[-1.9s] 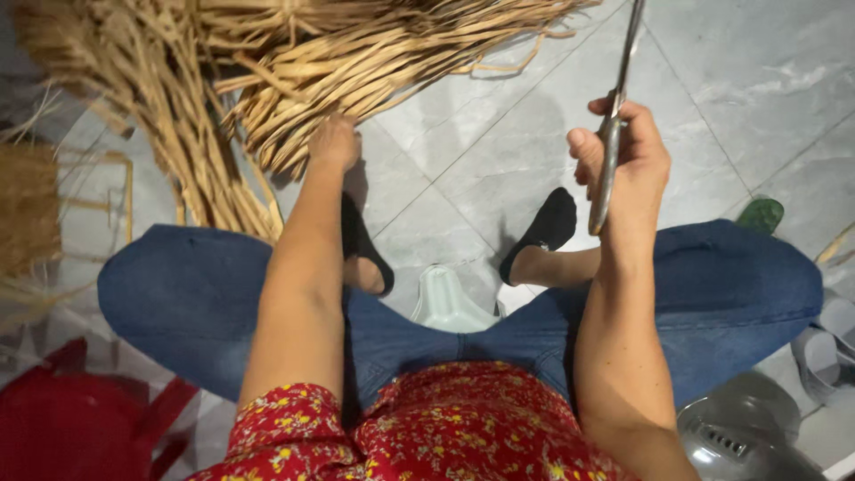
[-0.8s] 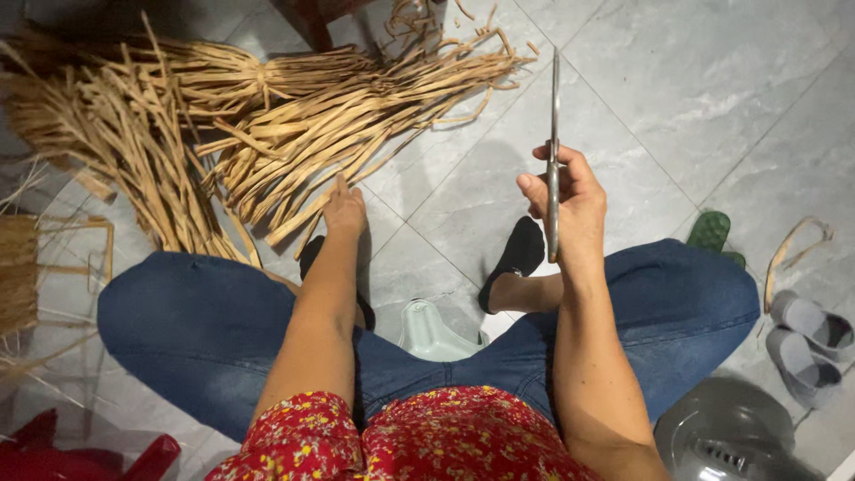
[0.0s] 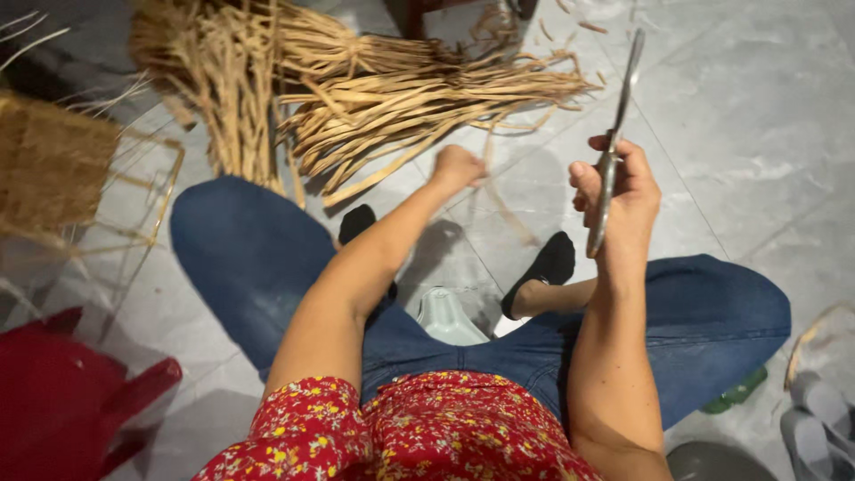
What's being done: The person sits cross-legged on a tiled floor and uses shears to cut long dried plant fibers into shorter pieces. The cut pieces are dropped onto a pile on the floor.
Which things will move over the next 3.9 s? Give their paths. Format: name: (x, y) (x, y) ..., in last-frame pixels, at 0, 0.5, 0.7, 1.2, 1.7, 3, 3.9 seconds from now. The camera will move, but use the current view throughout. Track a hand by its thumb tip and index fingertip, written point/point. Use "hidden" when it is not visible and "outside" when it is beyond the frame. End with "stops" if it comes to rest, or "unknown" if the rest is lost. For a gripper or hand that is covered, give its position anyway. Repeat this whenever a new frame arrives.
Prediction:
metal shears: (611, 150) (630, 130) (630, 131) (624, 145) (671, 146) (521, 174) (631, 152)
dried fiber strand: (488, 174) (457, 156) (425, 160) (447, 151) (526, 187) (422, 84) (442, 118)
left hand: (484, 171)/(479, 174) (454, 181)/(452, 173) (442, 187)/(444, 176) (418, 176)/(415, 173) (530, 194)/(523, 195) (440, 68)/(454, 65) (435, 140)/(440, 134)
right hand: (573, 164)/(594, 145) (591, 149)/(607, 135) (591, 154)/(610, 135) (585, 157)/(606, 144) (627, 151)/(649, 137) (499, 192)/(521, 174) (598, 158)/(610, 152)

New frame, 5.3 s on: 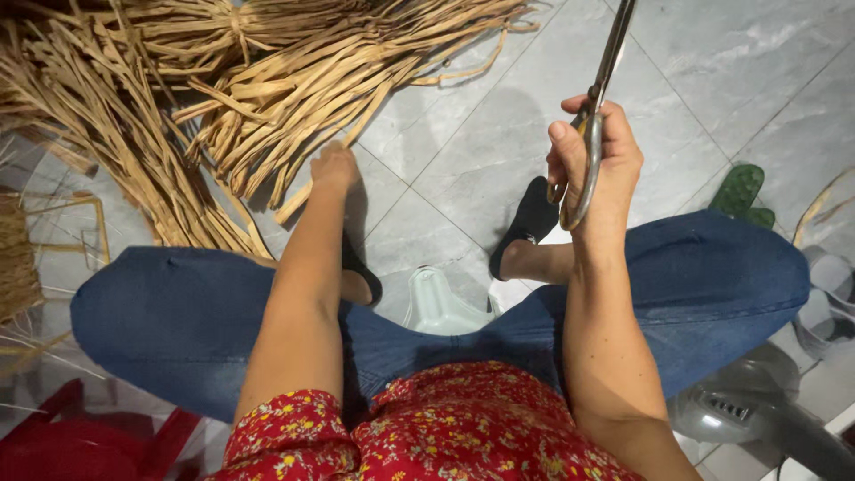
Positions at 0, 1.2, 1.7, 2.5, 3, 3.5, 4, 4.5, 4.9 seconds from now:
metal shears: (594, 104) (606, 137) (561, 124) (486, 150) (547, 130) (583, 120) (504, 144) (504, 138) (509, 137)
wide dried fiber strand: (361, 123) (215, 37) (304, 81) (353, 101) (353, 134) (290, 95) (169, 46) (205, 56) (220, 55)
left hand: (353, 157)/(347, 155) (187, 45)/(169, 2) (352, 100)/(338, 70) (350, 123)/(346, 110) (348, 146)/(355, 137) (286, 76)/(282, 60) (70, 55)/(55, 25) (123, 58)/(113, 36) (135, 62)/(130, 42)
right hand: (554, 122)/(566, 108) (570, 149)/(573, 120) (506, 146)/(550, 107) (456, 173)/(483, 142) (508, 164)/(543, 126) (551, 139)/(559, 122) (479, 163)/(483, 136) (475, 161)/(481, 126) (486, 157)/(485, 145)

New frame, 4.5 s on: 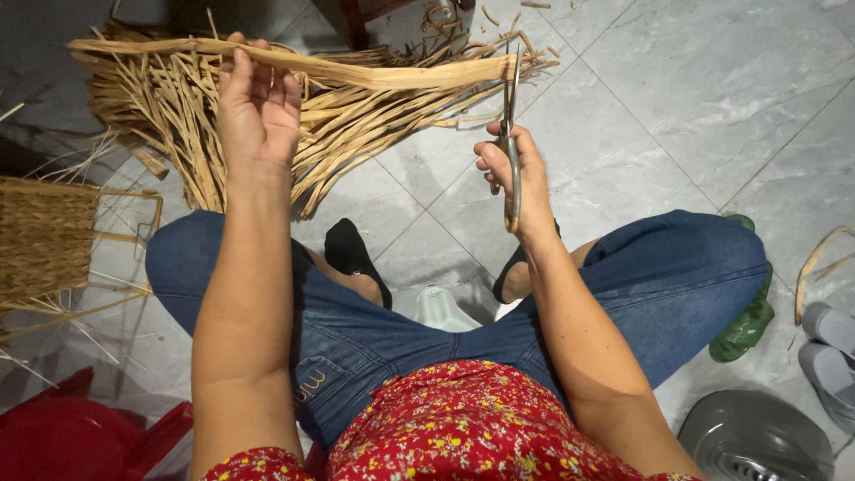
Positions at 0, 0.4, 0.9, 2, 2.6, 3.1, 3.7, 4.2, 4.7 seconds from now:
metal shears: (509, 134) (513, 129) (532, 125) (543, 130) (557, 122) (578, 115) (472, 156) (484, 145) (483, 145)
wide dried fiber strand: (294, 60) (302, 64) (242, 62) hidden hidden hidden hidden hidden hidden
dried fiber strand: hidden hidden hidden (374, 162) (435, 178) (332, 38) (266, 54) stops
left hand: (239, 53)/(236, 40) (245, 60)/(244, 48) (190, 61)/(186, 53) (360, 181)/(358, 174) (422, 197)/(418, 190) (334, 36)/(326, 33) (319, 60)/(319, 66) (335, 67)/(333, 72) (334, 67)/(330, 72)
right hand: (485, 146)/(491, 128) (494, 142)/(494, 139) (515, 127)/(510, 132) (526, 131)/(521, 137) (543, 120)/(534, 124) (560, 118)/(550, 114) (445, 174)/(455, 155) (460, 160)/(465, 157) (456, 160)/(468, 152)

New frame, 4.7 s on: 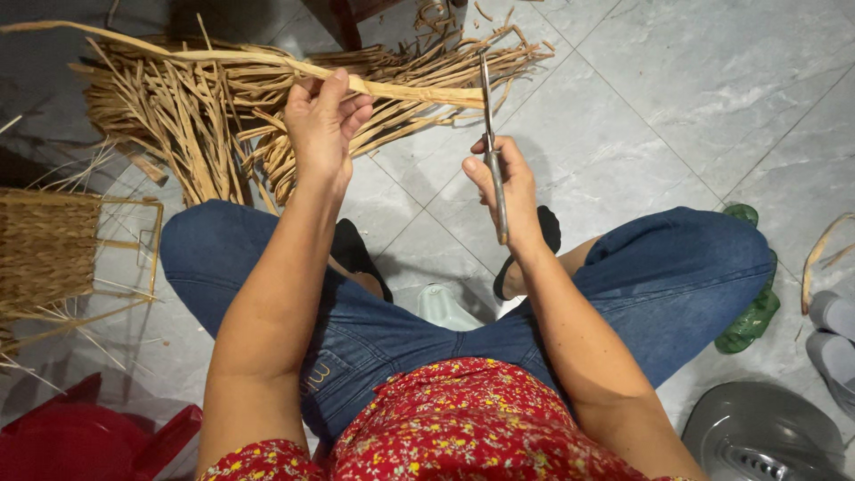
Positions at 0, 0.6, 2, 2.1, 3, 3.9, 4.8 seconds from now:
metal shears: (490, 144) (520, 141) (592, 106) (595, 109) (568, 118) (574, 110) (464, 194)
dried fiber strand: (274, 59) (317, 66) (351, 140) hidden hidden hidden hidden
dried fiber strand: hidden hidden hidden hidden (367, 149) (449, 157) (460, 138)
left hand: (339, 70)/(335, 75) (383, 102)/(374, 100) (354, 150)/(359, 146) (320, 143)/(328, 136) (333, 179)/(330, 171) (436, 188)/(429, 197) (431, 132)/(455, 129)
right hand: (463, 160)/(475, 152) (480, 154)/(501, 137) (558, 123)/(576, 115) (560, 117)/(580, 108) (534, 130)/(554, 119) (538, 118)/(557, 104) (445, 203)/(454, 172)

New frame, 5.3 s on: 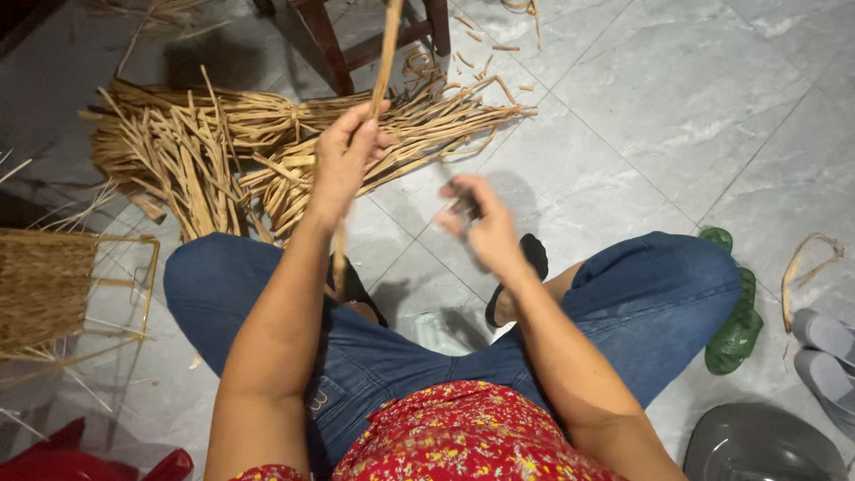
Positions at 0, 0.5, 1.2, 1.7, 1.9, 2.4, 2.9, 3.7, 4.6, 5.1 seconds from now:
metal shears: (461, 198) (578, 144) (573, 148) (538, 174) (542, 166) (547, 169) (551, 168) (618, 147) (591, 117) (582, 128)
dried fiber strand: (374, 114) (427, 131) (450, 139) (526, 174) (529, 166) (532, 172) (532, 172) (602, 143) hidden hidden
left hand: (372, 125)/(383, 105) (380, 157)/(391, 139) (412, 180)/(418, 173) (506, 251)/(518, 205) (510, 255)/(524, 206) (508, 284)/(520, 226) (521, 283)/(536, 214) (469, 209)/(454, 125) (200, 227)/(172, 231) (309, 235)/(303, 230)
right hand: (439, 218)/(453, 184) (541, 160)/(566, 137) (531, 157)/(552, 140) (511, 169)/(523, 156) (514, 167)/(523, 153) (519, 165)/(529, 154) (521, 166)/(531, 154) (588, 144)/(606, 129) (570, 119)/(575, 114) (556, 137)/(567, 122)

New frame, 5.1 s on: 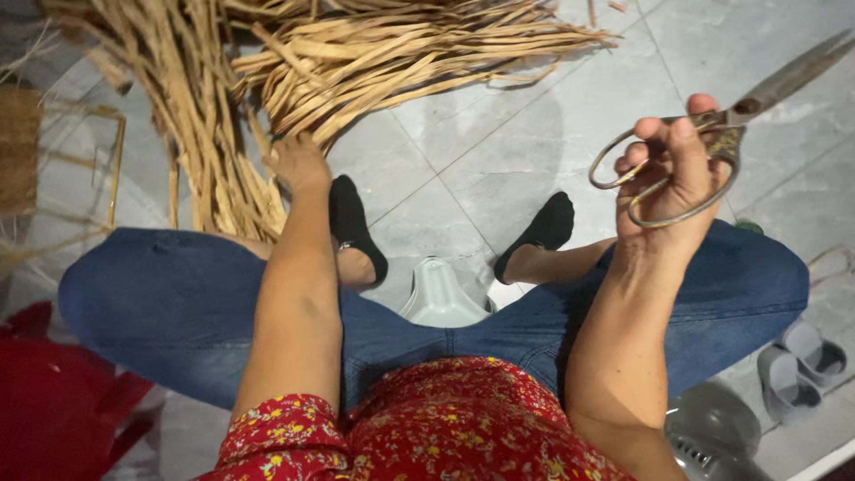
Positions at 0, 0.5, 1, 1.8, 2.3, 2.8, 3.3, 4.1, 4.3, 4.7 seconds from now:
metal shears: (724, 120) (715, 122) (656, 146) (572, 161) (553, 184) (588, 162) (540, 175) (456, 188) (539, 180) (596, 147)
dried fiber strand: hidden (366, 100) (492, 220) (423, 183) (433, 186) (438, 178) (497, 225) (412, 138) (415, 85) (454, 124)
left hand: (309, 151)/(303, 143) (361, 118)/(356, 112) (440, 114)/(459, 100) (488, 137)/(497, 125) (496, 168)/(494, 142) (489, 170)/(484, 142) (557, 346)/(570, 331) (421, 84)/(431, 45) (410, 108)/(423, 76) (425, 150)/(434, 130)
right hand: (686, 125)/(701, 103) (672, 122)/(685, 97) (608, 161)/(628, 124) (521, 203)/(566, 151) (515, 225)/(552, 176) (548, 188)/(564, 172) (501, 204)/(510, 174) (440, 219)/(450, 189) (502, 184)/(527, 156) (553, 170)/(579, 140)

